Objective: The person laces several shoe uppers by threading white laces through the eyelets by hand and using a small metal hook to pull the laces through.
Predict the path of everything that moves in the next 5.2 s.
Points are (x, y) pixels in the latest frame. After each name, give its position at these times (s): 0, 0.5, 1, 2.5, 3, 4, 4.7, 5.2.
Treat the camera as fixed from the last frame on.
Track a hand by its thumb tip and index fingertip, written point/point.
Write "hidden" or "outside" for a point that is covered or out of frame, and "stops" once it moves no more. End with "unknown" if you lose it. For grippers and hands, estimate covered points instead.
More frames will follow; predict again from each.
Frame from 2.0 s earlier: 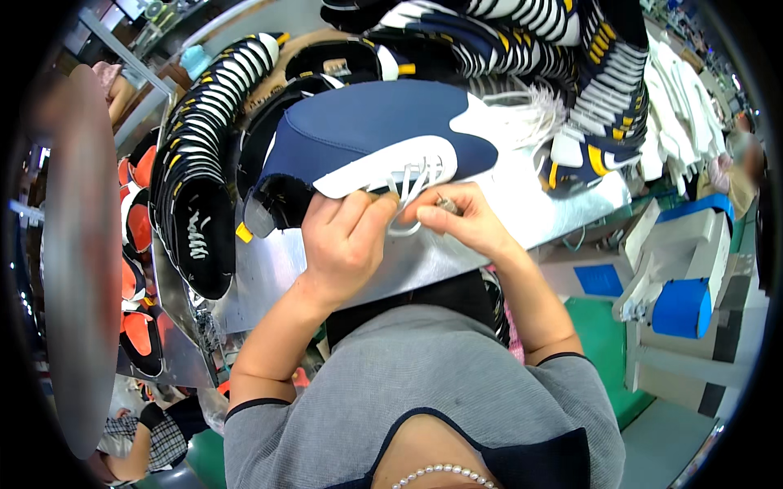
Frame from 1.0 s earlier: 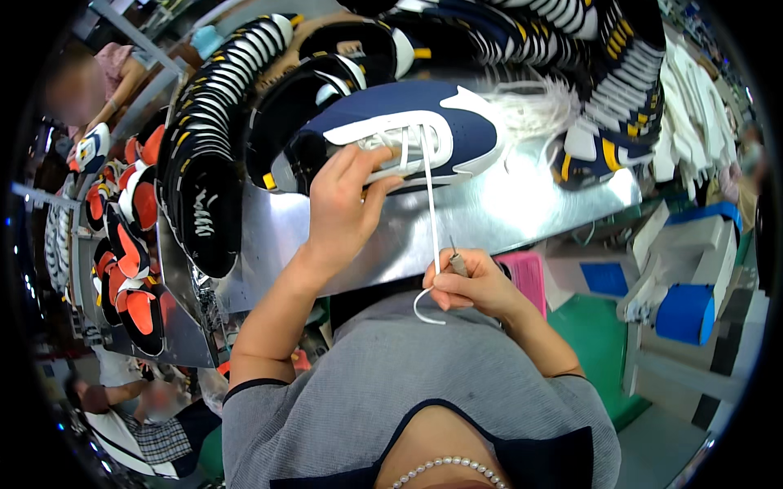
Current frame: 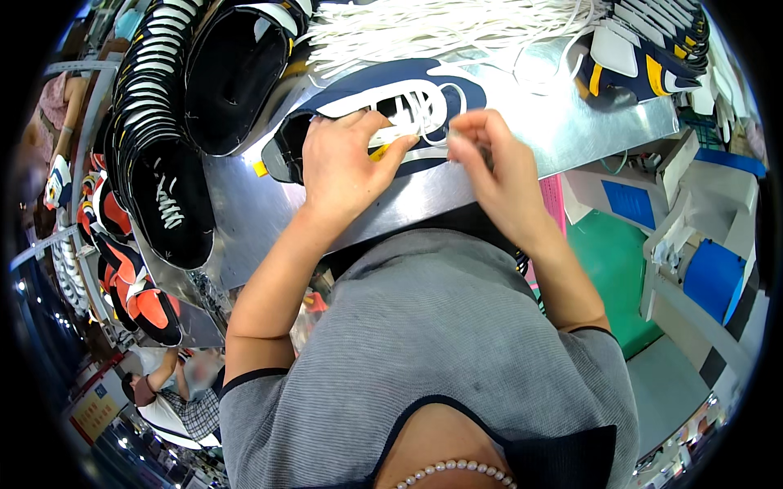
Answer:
navy and white shoe upper: (377, 120) (380, 119) (370, 123) (393, 141) (379, 147) (382, 143) (383, 137) (397, 128)
white shoelace: (422, 112) (422, 113) (420, 132) (429, 150) (418, 154) (400, 165) (416, 143) (404, 137)
small metal lacing hook: (480, 147) (446, 151) (507, 160) hidden (435, 106) hidden (480, 121) (432, 285)
left hand: (412, 141)/(385, 131) (415, 147)/(391, 137) (394, 166)/(388, 156) (407, 178)/(403, 166) (399, 132)/(363, 104) (381, 147)/(372, 118) (394, 143)/(371, 93) (388, 110)/(375, 87)
right hand: (445, 143)/(458, 130) (436, 153)/(450, 145) (486, 163)/(493, 154) (683, 22)/outside (407, 122)/(406, 116) (401, 141)/(407, 114) (442, 122)/(441, 103) (408, 243)/(399, 240)

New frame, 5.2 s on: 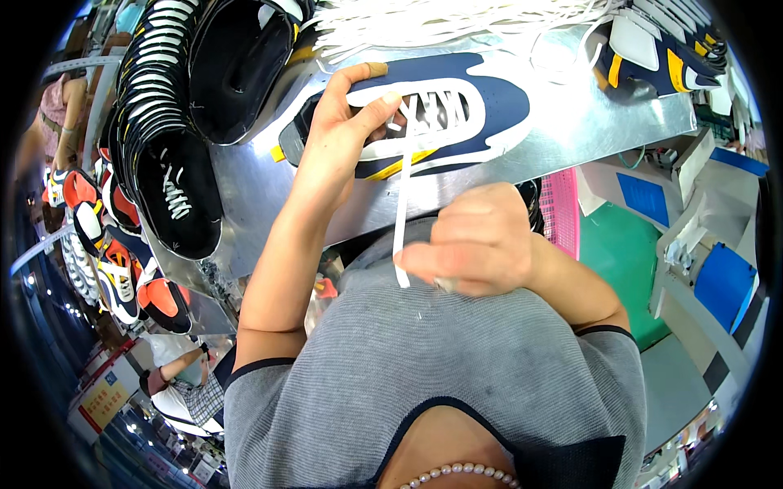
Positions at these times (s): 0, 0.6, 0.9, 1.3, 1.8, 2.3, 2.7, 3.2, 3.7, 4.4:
navy and white shoe upper: (410, 116) (386, 121) (383, 120) (393, 115) (372, 119) (371, 118) (375, 127) (375, 131) (372, 146) (383, 153)
white shoelace: (416, 127) (415, 110) (417, 106) (408, 121) (394, 103) (399, 106) (404, 120) (410, 121) (401, 135) (409, 146)
small metal lacing hook: (443, 284) (457, 146) (450, 144) (438, 222) (444, 114) (435, 150) (448, 151) (441, 54) (432, 107) (447, 113)
left hand: (400, 97)/(386, 73) (385, 160)/(373, 134) (395, 141)/(365, 78) (375, 113)/(360, 72) (400, 147)/(378, 125) (396, 142)/(378, 129) (393, 159)/(370, 130) (384, 186)/(374, 148) (396, 175)/(375, 135) (406, 176)/(393, 146)
right hand: (419, 238)/(409, 236) (425, 155)/(427, 151) (414, 147)/(419, 144) (401, 228)/(409, 225) (402, 118)/(405, 115) (426, 154)/(439, 153) (447, 149)/(456, 149) (431, 57)/(435, 57) (415, 118)/(419, 107) (431, 120)/(433, 105)

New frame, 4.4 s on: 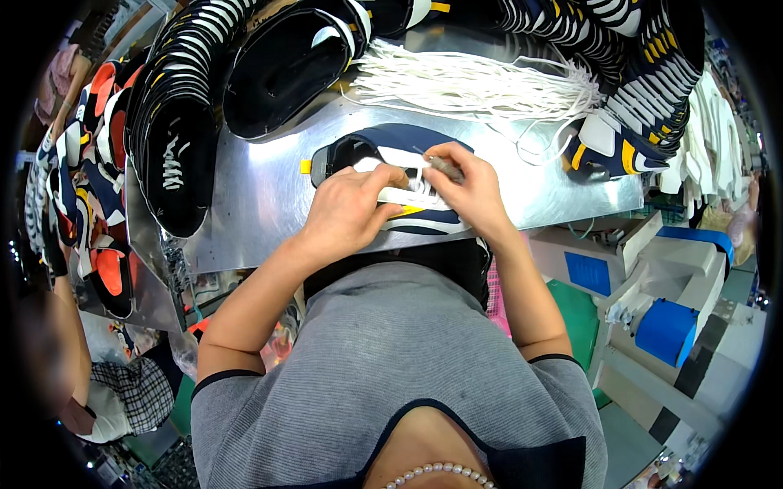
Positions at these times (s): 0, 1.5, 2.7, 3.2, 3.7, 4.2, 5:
navy and white shoe upper: (406, 177) (338, 197) (191, 182) stops
white shoelace: (420, 181) (357, 165) (191, 185) stops
small metal lacing hook: (443, 167) (415, 143) hidden (476, 179) (437, 148) (448, 172) (434, 179)
navy and white shoe upper: (289, 71) (289, 71) (284, 70) (382, 175) (364, 173) (381, 152) (374, 165)
white shoelace: hidden hidden (554, 110) (453, 209) (413, 183) (430, 198) (419, 199)
left hand: (402, 209)/(399, 182) (327, 225)/(324, 181) (353, 44)/(337, 44) (306, 186)/(311, 169) (402, 134)/(395, 167) (406, 146)/(421, 159) (402, 164)/(405, 172)
right hand: (430, 170)/(433, 160) (403, 137)/(397, 140) (593, 120)/(601, 110) (469, 173)/(466, 169) (419, 145)/(415, 147) (424, 168)/(421, 171) (434, 181)/(434, 177)

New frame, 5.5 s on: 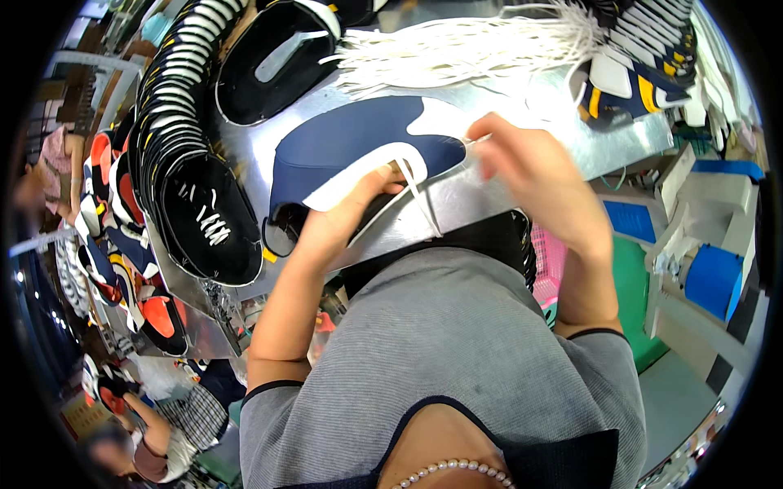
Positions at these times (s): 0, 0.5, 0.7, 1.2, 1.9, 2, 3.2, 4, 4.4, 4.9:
small metal lacing hook: (480, 141) (473, 110) (473, 114) (493, 94) (493, 188) (485, 177) (445, 177) (501, 121) (497, 129) (505, 131)
navy and white shoe upper: (367, 165) (363, 145) (366, 152) (366, 142) (383, 169) (382, 167) (399, 156) (385, 144) (378, 148) (391, 140)
white shoelace: (418, 196) (416, 189) (417, 193) (425, 168) (469, 179) (461, 179) (436, 150) (455, 188) (459, 187) (450, 180)
left hand: (388, 170)/(396, 164) (379, 151)/(377, 140) (385, 153)/(385, 143) (381, 167)/(372, 146) (387, 186)/(379, 167) (385, 186)/(377, 167) (411, 168)/(402, 157) (400, 178)/(400, 168) (404, 167)/(401, 170) (356, 147)/(357, 144)
right hand: (475, 146)/(478, 130) (432, 126)/(446, 104) (431, 128)/(446, 110) (449, 106)/(457, 92) (462, 202)/(463, 188) (453, 190)/(454, 175) (439, 175)/(450, 174) (460, 132)/(479, 103) (456, 137)/(475, 108) (468, 132)/(481, 113)

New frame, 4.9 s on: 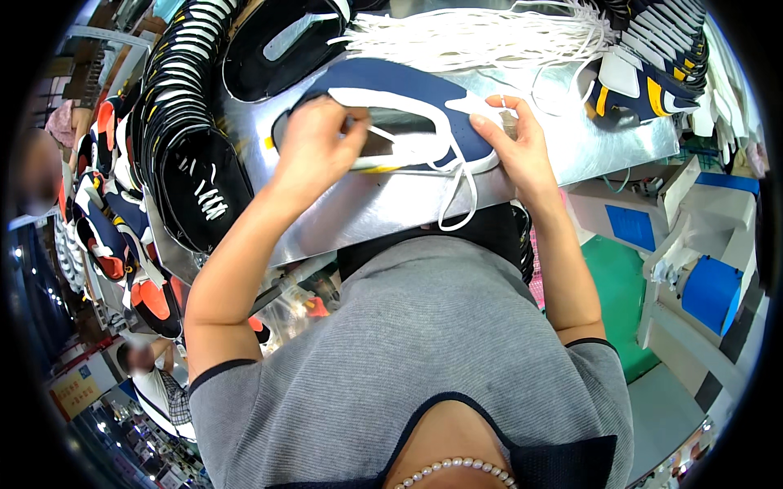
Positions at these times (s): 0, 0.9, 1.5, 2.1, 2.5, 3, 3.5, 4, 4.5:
small metal lacing hook: (509, 122) (491, 130) (467, 117) (464, 132) hidden hidden hidden hidden (457, 174)
navy and white shoe upper: (391, 117) (418, 116) (407, 134) (409, 133) (413, 139) (416, 145) (407, 139) (414, 140) (415, 138)
white shoelace: (450, 166) (452, 155) (452, 164) (451, 166) (457, 182) (451, 172) (360, 126) (442, 141) (444, 143)
left hand: (358, 127)/(360, 124) (448, 112)/(446, 100) (436, 110)/(427, 119) (430, 124)/(420, 116) (432, 140)/(432, 145) (430, 134)/(421, 116) (126, 238)/(113, 197) (418, 168)/(409, 152) (425, 170)/(415, 152)
right hand: (471, 120)/(485, 103) (467, 131)/(462, 114) (441, 124)/(458, 96) (457, 130)/(464, 127) (440, 134)/(447, 128) (455, 103)/(458, 97) (457, 96)/(465, 90) (478, 153)/(480, 137) (452, 179)/(460, 173)

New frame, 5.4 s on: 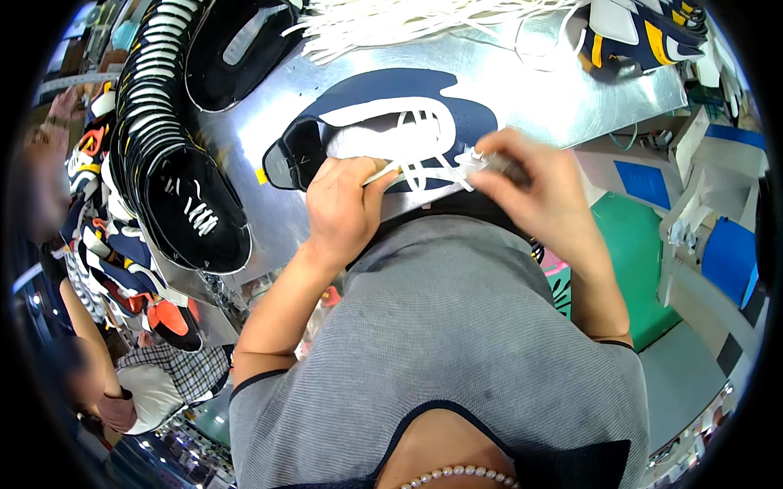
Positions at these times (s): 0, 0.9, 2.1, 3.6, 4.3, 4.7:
small metal lacing hook: (502, 165) (419, 108) (481, 137) (459, 88) (472, 102) (462, 105)
navy and white shoe upper: (385, 130) (377, 153) (387, 128) (380, 110) (388, 113) (392, 113)
white shoelace: (423, 156) (419, 155) (416, 126) (415, 98) (428, 95) (427, 98)
left hand: (393, 172)/(377, 162) (395, 144)/(356, 108) (374, 127)/(350, 91) (407, 137)/(403, 105) (418, 132)/(406, 115) (435, 130)/(409, 117)
right hand: (464, 176)/(470, 156) (394, 123)/(393, 116) (448, 159)/(471, 136) (431, 92)/(431, 81) (447, 103)/(443, 85) (441, 106)/(444, 86)

